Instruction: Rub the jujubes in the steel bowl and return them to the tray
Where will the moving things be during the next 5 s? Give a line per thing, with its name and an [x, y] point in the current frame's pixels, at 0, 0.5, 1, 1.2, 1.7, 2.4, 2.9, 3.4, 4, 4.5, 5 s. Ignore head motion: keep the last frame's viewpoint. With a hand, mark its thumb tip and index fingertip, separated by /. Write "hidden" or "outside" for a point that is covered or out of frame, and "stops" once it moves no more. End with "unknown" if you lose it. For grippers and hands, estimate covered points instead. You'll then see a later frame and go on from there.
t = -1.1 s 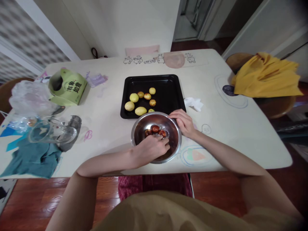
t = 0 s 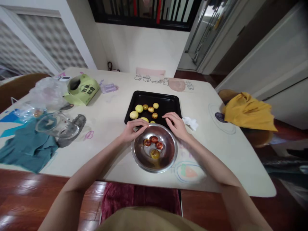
red-and-yellow mottled jujube: [154, 116] [154, 116] [160, 117] [151, 133] [144, 153] [149, 154] stops
small yellow jujube: [155, 105] [155, 105] [155, 105] [155, 105] [155, 105] [155, 105] [156, 106] [159, 113] [153, 145] stops
left hand: [148, 128]/[150, 129] [143, 132]/[150, 134] [142, 132]/[150, 134] [140, 130]/[147, 132] [140, 130]/[147, 133] [140, 130]/[148, 132] [140, 130]/[147, 133] stops
right hand: [166, 120]/[161, 120] [157, 120]/[153, 117] [159, 121]/[156, 115] [152, 139]/[146, 133] [146, 156]/[139, 156] [160, 119]/[157, 118] [157, 108]/[154, 102] [157, 116]/[156, 112] [154, 148]/[146, 146] [155, 147]/[151, 150] [157, 137]/[152, 138]

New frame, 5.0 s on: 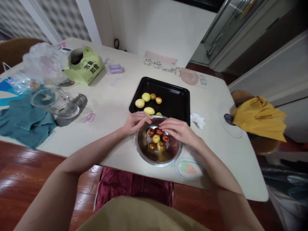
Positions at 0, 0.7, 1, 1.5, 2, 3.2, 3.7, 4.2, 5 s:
green jujube: [159, 114] [159, 114] [161, 113] [155, 128] [147, 139] stops
orange mottled jujube: [158, 100] [158, 100] [158, 100] [158, 100] [158, 100] hidden [159, 101] [166, 110] [162, 133]
left hand: [147, 120]/[152, 125] [147, 120]/[152, 126] [146, 120]/[152, 126] [146, 121]/[151, 126] [146, 120]/[150, 126] [158, 103]/[163, 101] [155, 104]/[161, 103] [168, 116]/[171, 109] [162, 139]/[167, 136]
right hand: [163, 129]/[158, 130] [160, 116]/[155, 114] [161, 117]/[158, 113] [157, 132]/[151, 128] [149, 141]/[145, 142] [184, 132]/[173, 128] stops

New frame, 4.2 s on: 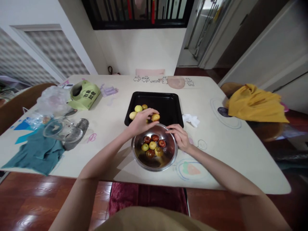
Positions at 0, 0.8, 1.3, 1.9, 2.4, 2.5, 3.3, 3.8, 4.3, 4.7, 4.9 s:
orange mottled jujube: [155, 117] [156, 139] [159, 140] [157, 141] stops
brownish-yellow jujube: [144, 107] [144, 107] [144, 107] [144, 107] [144, 107] [144, 107] [144, 107] [150, 112] [158, 119] [158, 136] [158, 136]
left hand: [158, 122]/[159, 116] [157, 144]/[162, 141] [157, 145]/[162, 142] [157, 146]/[158, 143] [154, 140]/[158, 139] [152, 137]/[155, 136] [146, 137]/[150, 138] [146, 138]/[150, 140] stops
right hand: [175, 134]/[165, 134] [175, 134]/[165, 133] [175, 134]/[165, 133] [175, 134]/[166, 134] [175, 134]/[165, 134] [175, 134]/[166, 134] [147, 110]/[142, 104] [150, 115]/[147, 112] [159, 124]/[155, 119] [159, 140]/[155, 139] [160, 139]/[155, 139]

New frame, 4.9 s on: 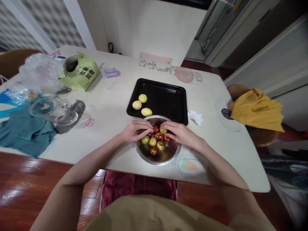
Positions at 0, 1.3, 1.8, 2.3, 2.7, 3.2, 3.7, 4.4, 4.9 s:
pale yellow passion fruit: [137, 105] [137, 105] [137, 105] [136, 105] [148, 120] [157, 132] stops
left hand: [151, 132]/[154, 134] [145, 119]/[150, 119] [140, 111]/[139, 100] [141, 108]/[137, 99] [151, 131]/[149, 113] [154, 141]/[157, 124] [143, 115]/[148, 109] [147, 113]/[148, 108] [144, 112]/[143, 105]
right hand: [164, 134]/[159, 132] [161, 146]/[152, 146] [159, 142]/[151, 139] [162, 138]/[155, 136] [166, 132]/[156, 127] [160, 137]/[150, 133] [158, 138]/[151, 130] [157, 139]/[150, 130] [160, 135]/[153, 127]

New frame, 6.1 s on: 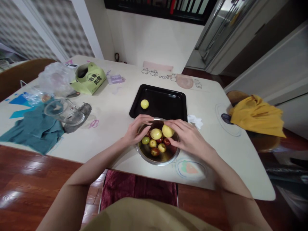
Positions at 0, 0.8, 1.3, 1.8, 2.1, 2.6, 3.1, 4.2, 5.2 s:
oval yellow passion fruit: [168, 130] [167, 136] stops
greenish-yellow passion fruit: [144, 104] [144, 104] [145, 104] [145, 106] [144, 106] [154, 115] [161, 133] [158, 145] [158, 145]
left hand: [150, 128]/[154, 124] [149, 125]/[153, 122] [144, 111]/[147, 103] [144, 110]/[147, 103] [145, 111]/[145, 104] [156, 122]/[154, 110] [160, 144]/[164, 122] [149, 119]/[157, 118] [148, 122]/[153, 121]
right hand: [168, 136]/[162, 124] [166, 143]/[158, 129] [166, 142]/[159, 129] [166, 142]/[160, 128] [165, 141]/[160, 129] [168, 132]/[160, 121] [165, 139]/[156, 131] [166, 145]/[159, 137] [178, 124]/[174, 124]

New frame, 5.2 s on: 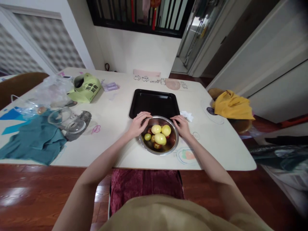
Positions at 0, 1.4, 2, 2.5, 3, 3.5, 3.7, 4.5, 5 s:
steel bowl: [159, 135] [164, 122] [159, 101] [161, 101] [163, 100] [167, 98] [169, 98] [161, 124] [158, 137]
red-and-yellow mottled jujube: [157, 146] [161, 133] hidden hidden hidden hidden hidden hidden hidden
small yellow jujube: [154, 139] [157, 125] hidden hidden hidden hidden hidden hidden hidden
green jujube: [148, 137] [151, 122] [150, 102] hidden hidden hidden hidden hidden hidden
pale yellow passion fruit: [156, 130] [162, 115] [158, 98] [156, 101] hidden hidden hidden hidden hidden
oval yellow passion fruit: [166, 130] [174, 118] [165, 100] [159, 111] [156, 115] [145, 113] stops
greenish-yellow passion fruit: [160, 139] [166, 125] [156, 104] [153, 108] [151, 110] [139, 109] stops
left hand: [149, 120]/[153, 119] [146, 117]/[144, 124] [147, 125]/[147, 123] [144, 122]/[145, 121] [146, 123]/[147, 121] [146, 123]/[147, 120] [146, 122]/[147, 120] [141, 112]/[143, 116] [147, 119]/[151, 120]
right hand: [173, 120]/[170, 120] [177, 123]/[176, 123] [170, 103]/[168, 103] [172, 100]/[171, 100] [173, 99]/[174, 95] [175, 98]/[178, 90] [178, 97]/[181, 88] [167, 114]/[163, 115] [161, 119]/[161, 120]

